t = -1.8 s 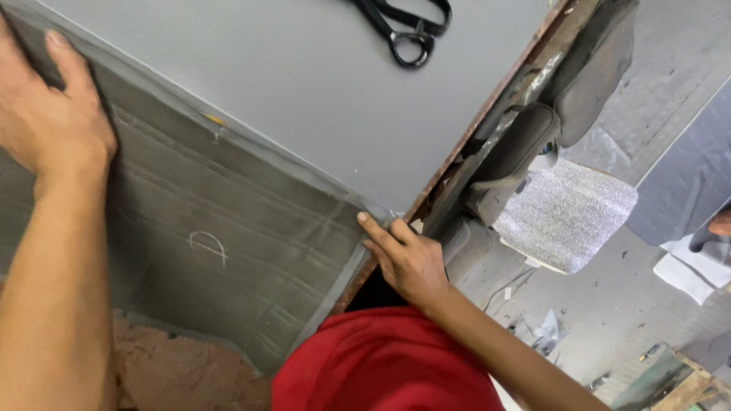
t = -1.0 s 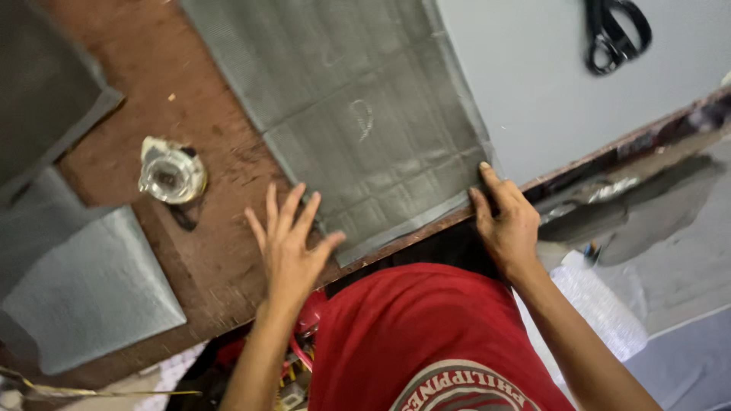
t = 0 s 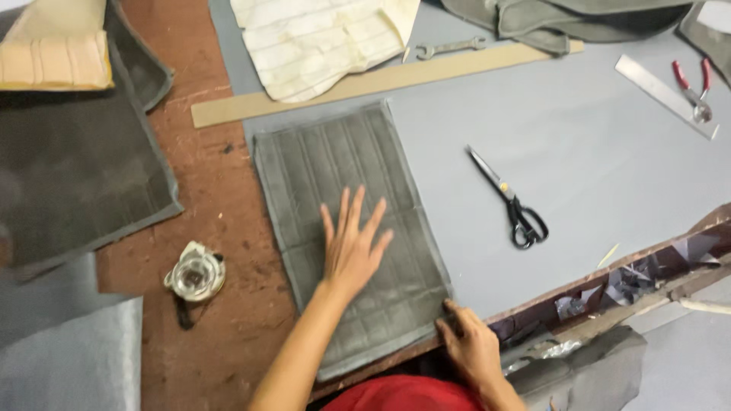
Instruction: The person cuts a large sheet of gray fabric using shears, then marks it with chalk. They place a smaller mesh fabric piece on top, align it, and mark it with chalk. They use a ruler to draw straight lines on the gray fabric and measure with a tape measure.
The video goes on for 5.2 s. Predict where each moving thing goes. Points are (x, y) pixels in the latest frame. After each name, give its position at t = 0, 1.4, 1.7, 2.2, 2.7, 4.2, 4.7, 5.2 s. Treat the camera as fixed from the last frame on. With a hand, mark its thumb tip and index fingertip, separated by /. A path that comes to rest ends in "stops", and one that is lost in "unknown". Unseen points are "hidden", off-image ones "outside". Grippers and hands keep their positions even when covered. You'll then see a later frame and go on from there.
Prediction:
white tailor's chalk: hidden (367, 140) (370, 138) (364, 128) (362, 141) (332, 142) (332, 148) (327, 148)
left hand: (388, 234)/(380, 200) (400, 181)/(382, 159) (402, 178)/(384, 157) (403, 179)/(384, 157) (393, 178)/(371, 160) (390, 182)/(376, 177) (359, 183)/(334, 167) (361, 187)/(338, 170)
right hand: (440, 320)/(448, 300) (372, 138)/(371, 137) (372, 136)/(372, 133) (371, 126)/(370, 123) (367, 140)/(365, 137) (339, 142)/(338, 139) (334, 148)/(332, 143) (332, 148)/(333, 144)

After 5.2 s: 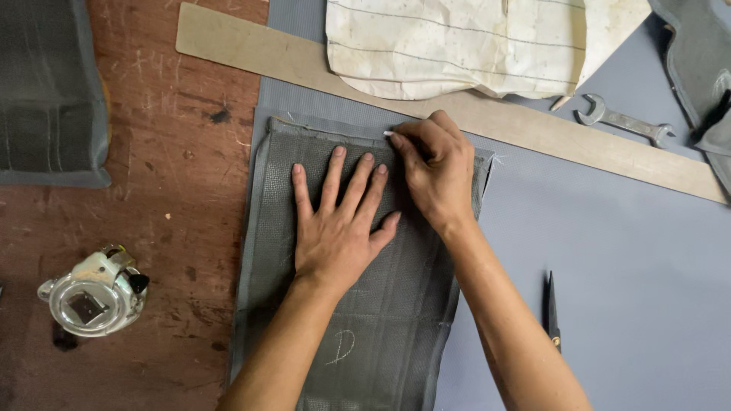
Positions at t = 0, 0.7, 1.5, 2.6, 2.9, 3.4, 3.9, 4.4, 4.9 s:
white tailor's chalk: (388, 134) (358, 130) (354, 115) (306, 108) (306, 104) (360, 334) (300, 401) (295, 404) outside
left hand: (398, 217)/(381, 168) (398, 220)/(383, 174) (399, 221)/(384, 177) (399, 222)/(382, 174) (397, 224)/(383, 175) (404, 177)/(391, 130) (323, 281)/(325, 267) outside/(261, 392) outside/(262, 404)
right hand: (396, 139)/(402, 134) (372, 137)/(375, 129) (360, 124)/(364, 117) (316, 117)/(319, 109) (317, 109)/(317, 103) (353, 331)/(353, 316) outside/(283, 405) outside/(278, 407) outside

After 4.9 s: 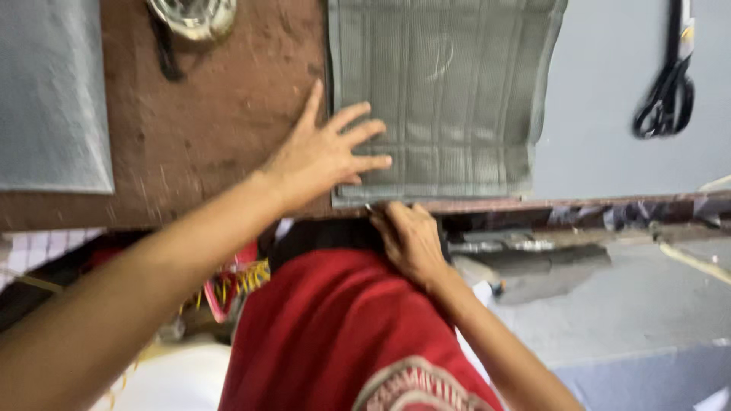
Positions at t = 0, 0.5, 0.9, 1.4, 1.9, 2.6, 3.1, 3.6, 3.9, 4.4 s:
white tailor's chalk: (369, 208) (372, 209) (376, 216) (399, 207) (400, 202) hidden hidden (428, 202) (426, 204) (473, 191)
left hand: (360, 194)/(391, 172) (359, 195)/(389, 171) (358, 191)/(390, 167) (363, 200)/(397, 187) (366, 195)/(396, 188) (369, 191)/(399, 185) (396, 183)/(423, 183) (397, 183)/(423, 185) (397, 181)/(421, 185) (403, 184)/(439, 183)
right hand: (376, 229)/(379, 221) (379, 222)/(380, 217) (386, 223)/(387, 217) (406, 210)/(408, 205) (405, 215)/(404, 208) (469, 194)/(464, 178) (449, 198)/(448, 178) (430, 209)/(434, 204) (430, 211)/(431, 206) (475, 203)/(478, 198)

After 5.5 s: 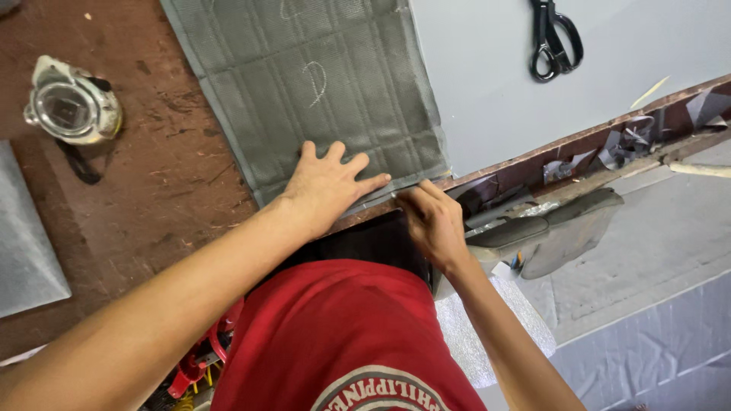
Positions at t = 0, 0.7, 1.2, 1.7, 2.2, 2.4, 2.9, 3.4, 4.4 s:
dark gray mesh fabric panel marked D: (303, 46) (303, 46) (303, 46) (303, 46) (312, 46) (353, 43) outside outside outside
white tailor's chalk: (395, 195) (427, 179) hidden hidden hidden hidden hidden hidden hidden
left hand: (343, 198)/(388, 175) (373, 174)/(410, 163) (373, 173)/(405, 162) (367, 157)/(395, 125) (226, 107)/(188, 80) (268, 93)/(240, 61) (346, 58)/(336, 26) (328, 73)/(301, 44) (315, 74)/(287, 43)
right hand: (401, 199)/(398, 194) (432, 187)/(433, 180) (424, 183)/(427, 179) (479, 176)/(470, 171) (422, 113)/(437, 107) (467, 106)/(479, 97) (636, 16)/(637, 22) outside outside

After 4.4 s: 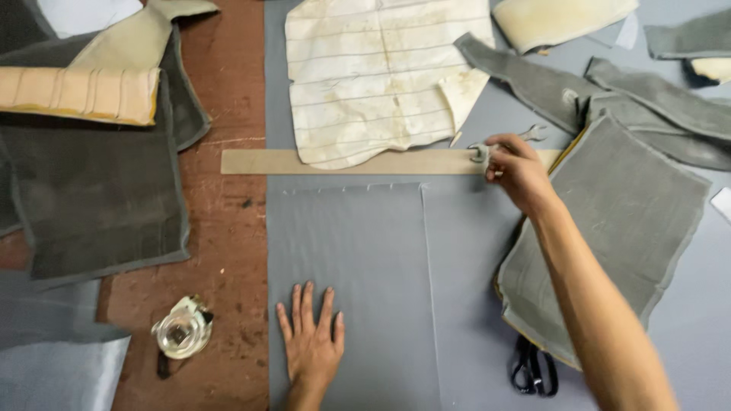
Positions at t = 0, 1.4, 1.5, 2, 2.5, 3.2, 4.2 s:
long tan ruler: (411, 162) (336, 141) (367, 151) (331, 294) (383, 342) (391, 331) (390, 340)
steel open-end wrench: (508, 144) (518, 162) stops
left hand: (340, 318)/(328, 290) (341, 305)/(330, 280) (339, 310)/(328, 284) (328, 294)/(321, 273) (388, 251)/(385, 222) stops
right hand: (489, 155)/(488, 150) (409, 141)/(429, 151) (395, 142)/(416, 153) outside outside outside outside

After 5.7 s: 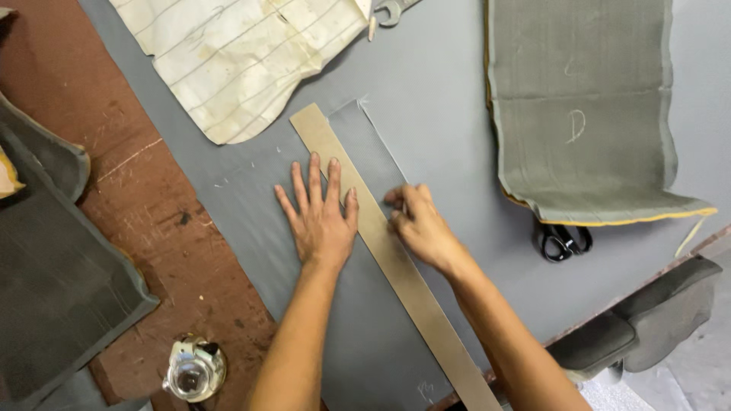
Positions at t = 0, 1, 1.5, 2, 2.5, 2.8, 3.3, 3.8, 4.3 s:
long tan ruler: (394, 263) (383, 259) (402, 285) (399, 268) (378, 286) (387, 284) (382, 279) (381, 288) (381, 288)
white tailor's chalk: hidden (345, 157) (431, 281) (505, 388) (467, 393) (468, 394) (472, 397) stops
left hand: (353, 189)/(334, 157) (347, 193)/(330, 159) (344, 179)/(327, 144) (348, 181)/(324, 147) (330, 189)/(312, 157) (337, 185)/(321, 152) (336, 189)/(316, 153) (326, 194)/(306, 160) (325, 192)/(305, 159)
right hand: (393, 207)/(389, 197) (358, 168)/(357, 165) (486, 391)/(482, 384) outside/(502, 388) outside/(463, 396) outside/(464, 389) outside/(468, 387) outside/(468, 396) outside/(468, 392)

